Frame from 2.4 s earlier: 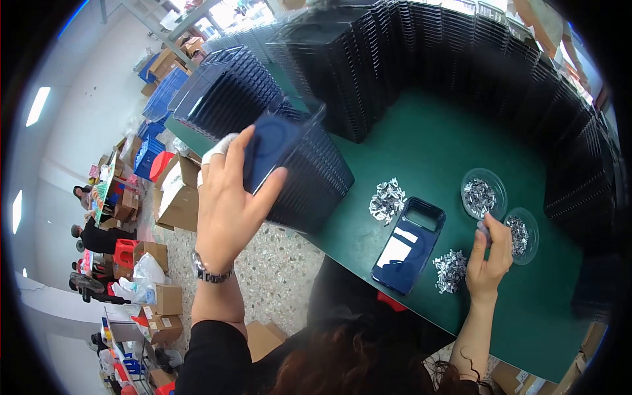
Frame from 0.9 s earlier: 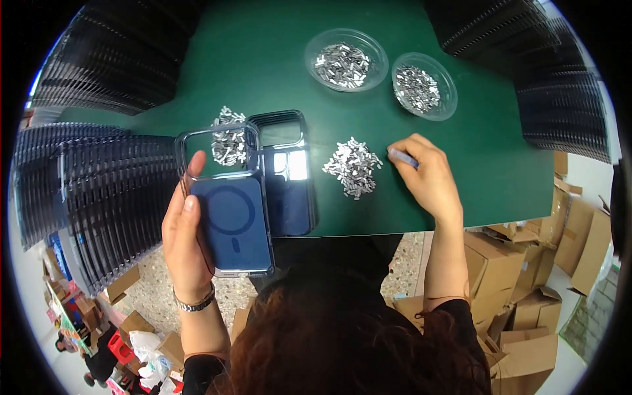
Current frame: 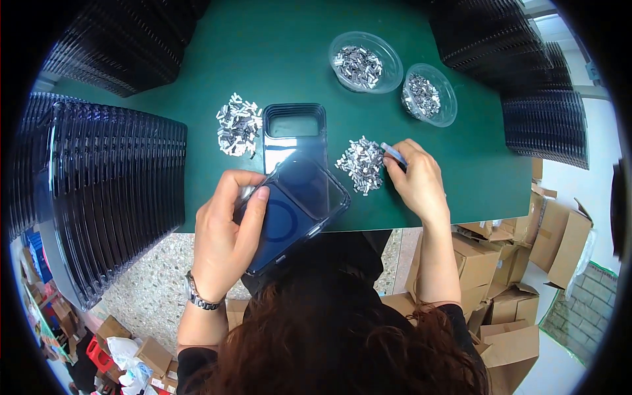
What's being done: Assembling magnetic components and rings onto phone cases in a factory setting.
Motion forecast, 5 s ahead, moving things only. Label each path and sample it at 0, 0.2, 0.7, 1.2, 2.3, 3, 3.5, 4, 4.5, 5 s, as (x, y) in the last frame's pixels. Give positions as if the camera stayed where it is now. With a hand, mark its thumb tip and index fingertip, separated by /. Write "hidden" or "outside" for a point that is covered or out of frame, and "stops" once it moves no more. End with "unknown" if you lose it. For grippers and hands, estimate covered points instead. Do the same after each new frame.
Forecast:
blue phone case with clear rim: (286, 212) (295, 222) (308, 238) (302, 235) (271, 247) (249, 241) (267, 229) (288, 225) (295, 204) (310, 208)
translucent pen-shaped tool: (400, 159) (407, 159) (377, 183) (361, 187) (313, 95) (293, 75) (311, 152) (346, 150) (376, 150) (425, 157)
left hand: (260, 189)/(256, 179) (272, 194)/(268, 187) (306, 195)/(305, 191) (309, 195)/(299, 191) (264, 215)/(262, 206) (238, 210)/(239, 202) (253, 191)/(251, 187) (277, 188)/(272, 186) (285, 167)/(276, 167) (304, 243)/(292, 183)
right hand: (390, 159)/(393, 156) (393, 159)/(395, 158) (354, 198)/(353, 185) (343, 191)/(340, 181) (289, 117)/(285, 101) (273, 95)/(273, 88) (289, 181)/(277, 175) (312, 178)/(305, 161) (326, 163)/(321, 152) (346, 170)/(356, 134)

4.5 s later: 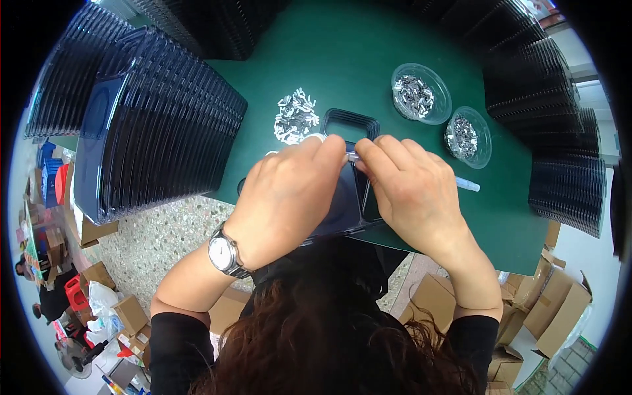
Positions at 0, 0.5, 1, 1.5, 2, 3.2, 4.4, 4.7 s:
blue phone case with clear rim: (336, 199) (356, 198) (115, 64) (103, 118) stops
blue phone case with clear rim: (349, 133) (349, 133) (349, 133) (349, 133) (340, 170) (291, 203) (326, 238) (324, 235)
translucent pen-shaped tool: (415, 172) (457, 181) (441, 146) (434, 142) (436, 144) (430, 205) (382, 201) (411, 202)
left hand: (336, 165)/(329, 162) (345, 226)/(342, 178) (143, 125)/(87, 53) (179, 163)/(103, 97) (349, 197)/(350, 122) (266, 173)/(268, 161) (339, 205)/(334, 200) (337, 203)/(332, 198)
right hand: (370, 172)/(369, 161) (392, 177)/(409, 147) (435, 139)/(447, 117) (428, 137)/(439, 116) (428, 136)/(439, 117) (417, 194)/(418, 192) (364, 205)/(366, 190) (371, 211)/(366, 186)

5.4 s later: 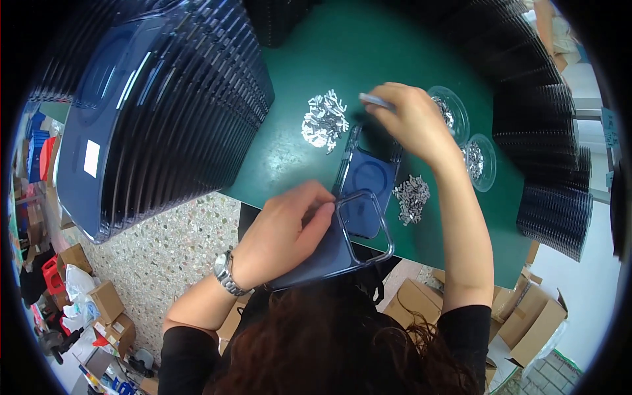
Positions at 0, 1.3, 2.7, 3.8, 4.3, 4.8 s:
blue phone case with clear rim: (326, 245) (345, 217) (419, 209) (97, 84) stops
blue phone case with clear rim: (368, 180) (368, 180) (368, 180) (368, 180) (361, 177) (287, 164)
translucent pen-shaped tool: (385, 105) (396, 166) (468, 196) (461, 153) (475, 167) (436, 227)
left hand: (326, 208)/(326, 201) (340, 175)/(334, 174) (394, 209)/(396, 179) (132, 140)/(68, 70) (369, 200)/(384, 136) (270, 145)/(271, 108)
right hand: (375, 106)/(372, 95) (377, 173)/(374, 162) (419, 188)/(435, 166) (459, 153)/(467, 143) (459, 146)/(471, 139) (425, 220)/(427, 214)

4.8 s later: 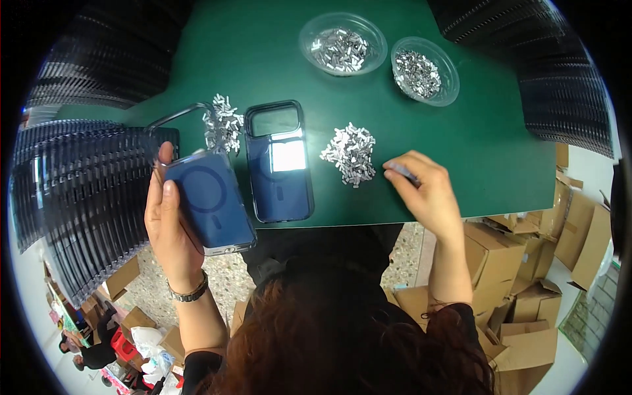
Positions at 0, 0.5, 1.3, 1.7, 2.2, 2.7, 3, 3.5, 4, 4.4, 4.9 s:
blue phone case with clear rim: (202, 185) (261, 200) (290, 227) (298, 225) (296, 228) (291, 225) (286, 223) (268, 238) (245, 236) (247, 227) (275, 218)
translucent pen-shaped tool: (408, 175) (400, 174) (425, 178) (413, 174) (345, 172) (353, 163) (365, 165) (294, 104) (286, 87) (262, 156) (298, 149)
left hand: (170, 183)/(169, 147) (224, 183)/(226, 163) (276, 194)/(285, 179) (297, 189)/(303, 177) (301, 185)/(299, 184) (290, 181)/(287, 184) (284, 184)/(281, 181) (257, 204)/(256, 199) (230, 210)/(230, 209) (231, 193)/(233, 187) (257, 186)/(256, 182)
right hand: (391, 171)/(390, 163) (385, 173)/(385, 167) (401, 172)/(402, 171) (374, 183)/(377, 172) (330, 177)/(322, 170) (325, 177)/(313, 155) (324, 179)/(315, 160) (271, 125)/(274, 114) (255, 105)/(262, 94) (251, 177)/(236, 172) (280, 174)/(274, 166)

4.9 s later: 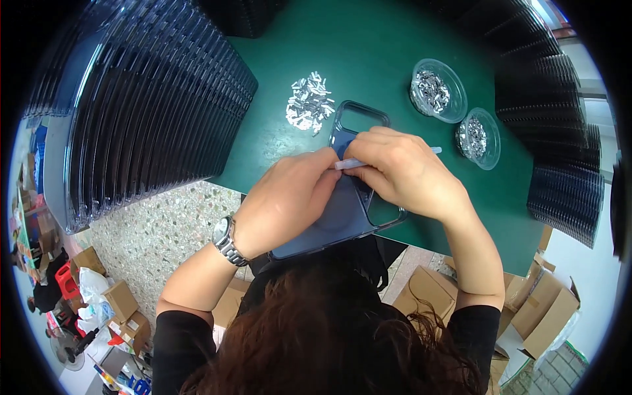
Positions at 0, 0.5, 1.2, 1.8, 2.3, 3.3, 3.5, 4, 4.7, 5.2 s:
blue phone case with clear rim: (338, 209) (345, 210) (340, 207) (379, 181) (88, 72) (48, 108) stops
blue phone case with clear rim: (354, 128) (354, 128) (354, 128) (354, 128) (354, 128) (361, 159) (353, 145) (305, 174) (331, 212) (347, 234)
translucent pen-shaped tool: (387, 158) (397, 167) (417, 172) (473, 176) (449, 150) (444, 201) (436, 216) (434, 215) (438, 208) (417, 201)
left hand: (334, 174)/(332, 169) (345, 172)/(347, 168) (340, 173)/(337, 168) (362, 202)/(363, 163) unknown
right hand: (359, 172)/(359, 163) (377, 172)/(376, 161) (377, 182)/(379, 174) (414, 168)/(435, 146) (435, 137)/(444, 119) (437, 196)/(437, 188) (424, 205)/(423, 200) (421, 206)/(424, 202) (428, 202)/(430, 200) (385, 205)/(393, 204)

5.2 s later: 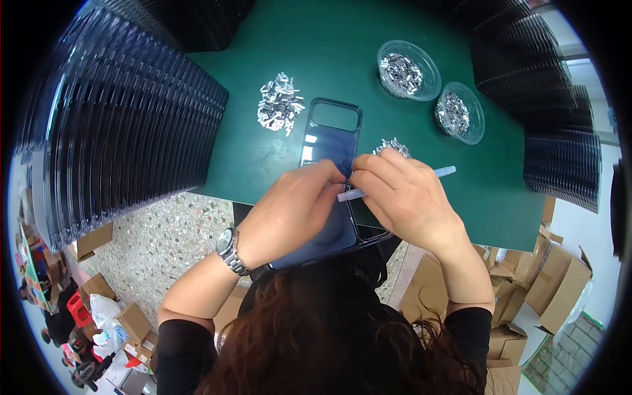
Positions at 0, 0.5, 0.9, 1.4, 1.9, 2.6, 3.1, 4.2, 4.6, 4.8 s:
blue phone case with clear rim: (326, 225) (323, 224) (322, 219) (281, 212) (272, 213) (269, 204) (303, 208) (371, 181) (331, 105) hidden
translucent pen-shaped tool: (397, 184) (386, 179) (407, 176) (350, 126) (338, 100) (323, 96) (357, 154) (454, 161) (434, 130) (426, 132)
left hand: (334, 187)/(335, 178) (336, 183)/(331, 182) (334, 179)/(328, 176) (283, 183)/(282, 179) (274, 189)/(273, 183) (264, 179)/(263, 175) (295, 172)/(295, 172) (354, 209)/(350, 157) (313, 203)/(262, 57) unknown
right hand: (365, 192)/(372, 189) (363, 183)/(365, 178) (363, 183)/(369, 176) (336, 132)/(330, 119) (305, 102)/(311, 98) (305, 108)/(306, 105) (333, 174)/(326, 165) (393, 166)/(412, 138) (414, 118)/(423, 101) (405, 120)/(409, 102)

